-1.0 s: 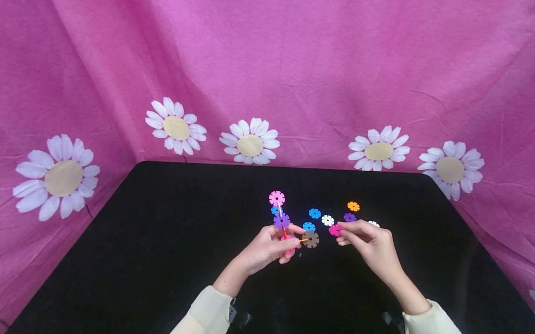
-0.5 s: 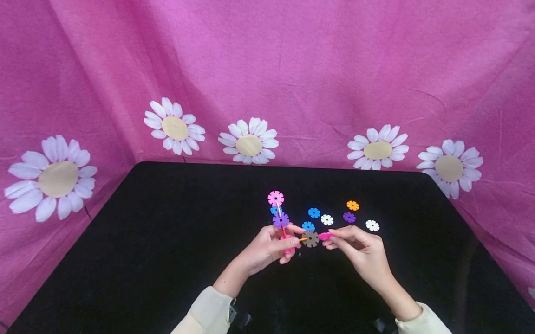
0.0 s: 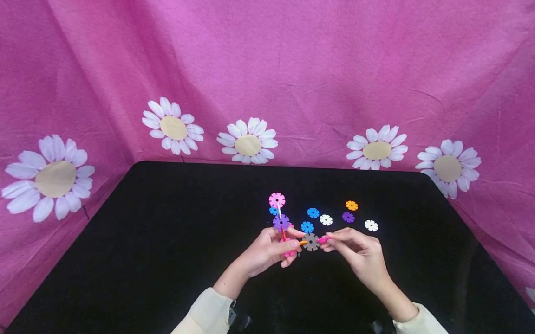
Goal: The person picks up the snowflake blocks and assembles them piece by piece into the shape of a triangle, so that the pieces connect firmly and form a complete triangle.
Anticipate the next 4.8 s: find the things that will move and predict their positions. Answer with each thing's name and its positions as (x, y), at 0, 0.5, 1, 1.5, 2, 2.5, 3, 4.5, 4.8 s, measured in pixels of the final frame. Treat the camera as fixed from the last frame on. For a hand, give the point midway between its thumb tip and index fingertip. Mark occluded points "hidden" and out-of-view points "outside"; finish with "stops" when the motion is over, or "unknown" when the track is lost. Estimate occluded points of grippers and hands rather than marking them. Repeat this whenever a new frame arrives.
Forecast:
multicolored snowflake block assembly: (287, 235) (286, 228) (285, 227) (284, 232) (282, 233) (279, 226) (278, 226) (281, 231) (278, 230)
pink snowflake block: (324, 239) (323, 234) (324, 232) (322, 238) (319, 239) (316, 230) (315, 230) (316, 238) (313, 237)
white snowflake block: (371, 225) (371, 225) (371, 225) (371, 225) (369, 224) (365, 222) (343, 223) (328, 237) (325, 237)
left hand: (304, 237) (305, 232) (303, 229) (302, 234) (299, 235) (296, 226) (296, 226) (300, 234) (296, 232)
right hand: (329, 239) (328, 235) (333, 227) (360, 214) (370, 221) (365, 217) (348, 217) (332, 229) (331, 227)

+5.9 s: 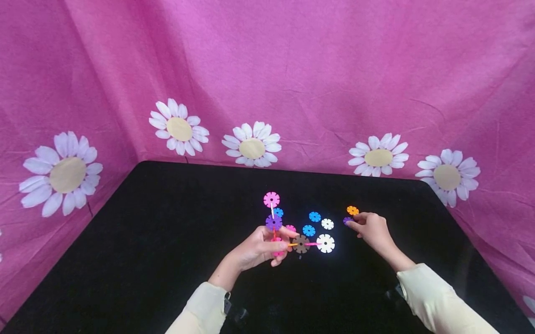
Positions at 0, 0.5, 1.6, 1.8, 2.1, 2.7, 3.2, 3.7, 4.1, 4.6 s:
multicolored snowflake block assembly: (278, 235) (277, 234) (274, 230) (276, 232) (277, 233) (276, 233) (273, 229) (269, 227) (271, 232) (269, 233)
pink snowflake block: (313, 244) (311, 243) (308, 236) (310, 239) (311, 241) (310, 239) (306, 232) (304, 240) (306, 245) (302, 251)
white snowflake block: (325, 243) (324, 242) (320, 236) (321, 238) (323, 240) (323, 239) (319, 230) (317, 241) (317, 247) (315, 254)
purple snowflake block: (349, 222) (348, 222) (335, 235) (335, 236) (334, 239) (337, 237) (331, 228) (331, 243) (331, 250) (329, 259)
left hand: (294, 237) (293, 237) (289, 231) (291, 232) (292, 233) (291, 229) (285, 223) (283, 220) (280, 210) (274, 202)
right hand: (349, 219) (348, 217) (341, 232) (340, 234) (338, 237) (340, 235) (336, 220) (293, 229) (293, 239) (298, 224)

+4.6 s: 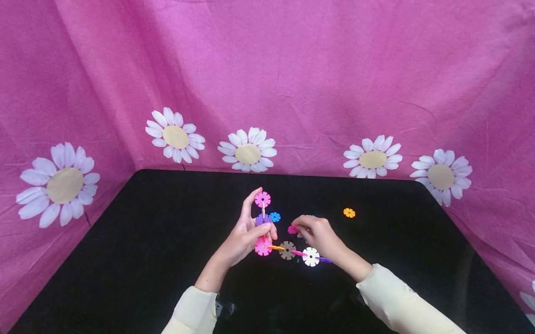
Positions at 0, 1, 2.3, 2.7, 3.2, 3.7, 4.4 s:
multicolored snowflake block assembly: (265, 237) (271, 251) (269, 254) (270, 254) (266, 246) (267, 246) (269, 252)
pink snowflake block: (298, 253) (300, 280) (300, 282) (303, 278) (299, 264) (299, 267) (298, 277)
white snowflake block: (311, 256) (312, 289) (313, 289) (316, 284) (312, 268) (312, 271) (310, 283)
purple snowflake block: (324, 261) (326, 298) (328, 297) (332, 290) (327, 272) (326, 275) (324, 289)
pink snowflake block: (293, 229) (294, 219) (292, 220) (290, 220) (283, 212) (283, 211) (288, 219)
blue snowflake block: (306, 233) (306, 233) (306, 233) (306, 233) (306, 233) (303, 229) (298, 224)
left hand: (269, 205) (286, 217) (284, 213) (283, 212) (276, 205) (276, 206) (281, 215)
right hand: (294, 227) (296, 222) (293, 224) (290, 222) (305, 218) (305, 226) (302, 220)

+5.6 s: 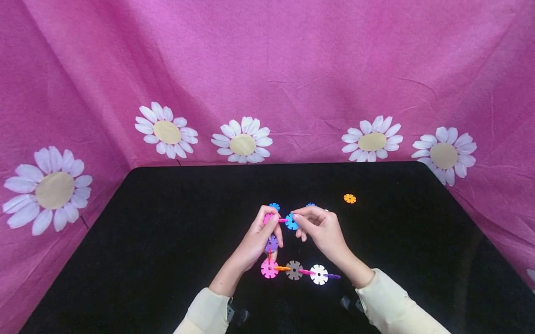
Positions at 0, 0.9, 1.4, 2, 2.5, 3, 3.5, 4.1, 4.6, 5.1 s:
white snowflake block: (318, 275) (317, 262) (317, 266) (315, 263) (312, 264) (315, 269) (317, 273) (316, 266) stops
purple snowflake block: (334, 276) (331, 263) (332, 267) (329, 265) (327, 266) (330, 271) (332, 276) (330, 267) stops
pink snowflake block: (282, 220) (276, 212) (277, 214) (275, 212) (274, 213) (277, 215) (279, 217) (276, 212) stops
blue snowflake block: (292, 221) (285, 212) (284, 213) (281, 212) (281, 213) (284, 215) (285, 216) (280, 212) stops
white snowflake block: hidden hidden (322, 213) (311, 208) (300, 213) (298, 214) (297, 215) (294, 210) stops
right hand: (293, 215) (304, 197) (323, 210) (314, 204) (305, 211) (302, 214) (302, 216) (310, 202) (339, 188) (349, 197)

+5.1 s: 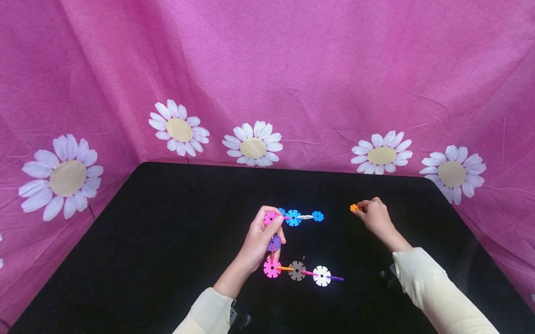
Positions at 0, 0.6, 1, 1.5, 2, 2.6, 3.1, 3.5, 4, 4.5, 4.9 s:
white snowflake block: (306, 217) (304, 215) (303, 215) (304, 217) (304, 220) (303, 215) (300, 213) stops
orange snowflake block: (355, 209) (338, 207) (326, 212) (317, 218) (314, 219) (314, 215) (311, 213) (311, 213) (311, 213) stops
blue snowflake block: (318, 216) (318, 216) (318, 216) (318, 216) (318, 216) (318, 216) (318, 216) (318, 216) (321, 214) stops
right hand: (356, 207) (339, 203) (329, 207) (321, 212) (318, 213) (317, 208) (327, 200) (321, 206) (321, 213) (326, 204) (326, 210)

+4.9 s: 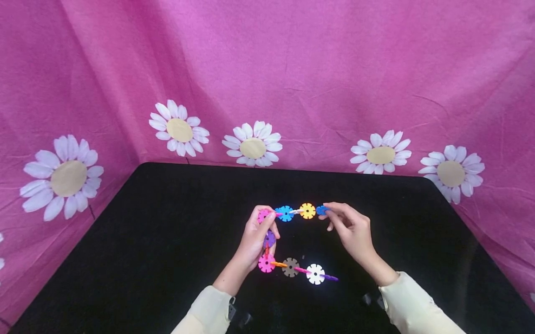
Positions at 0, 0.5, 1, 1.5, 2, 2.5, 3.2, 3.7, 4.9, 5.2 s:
multicolored snowflake block assembly: (269, 249) (270, 251) (268, 251) (264, 247) (260, 244) stops
pink snowflake block: (303, 270) (304, 272) (299, 277) (297, 270) (293, 267) stops
white snowflake block: (315, 274) (316, 276) (311, 282) (309, 275) (305, 271) stops
purple snowflake block: (330, 277) (331, 281) (327, 288) (325, 280) (321, 275) (321, 276) (322, 274) (322, 275) (317, 273) (317, 276)
pink snowflake block: (277, 213) (278, 215) (277, 215) (274, 211) (268, 207) stops
blue snowflake block: (285, 213) (287, 215) (287, 215) (282, 211) (277, 206) stops
white snowflake block: (296, 212) (298, 213) (298, 214) (293, 208) (287, 204) stops
orange snowflake block: (307, 211) (309, 212) (308, 215) (304, 207) (299, 202) (299, 203) stops
blue snowflake block: (322, 210) (321, 212) (320, 216) (317, 205) (311, 200) (311, 201) stops
blue snowflake block: (278, 211) (278, 211) (278, 211) (278, 211) (278, 211) (278, 211) (282, 217) (291, 222) (328, 205) (327, 204)
left hand: (278, 212) (280, 213) (281, 214) (274, 210) (268, 206) stops
right hand: (325, 209) (324, 213) (322, 216) (321, 204) (300, 209) (285, 212) (286, 218) (294, 217) (333, 201) (331, 201)

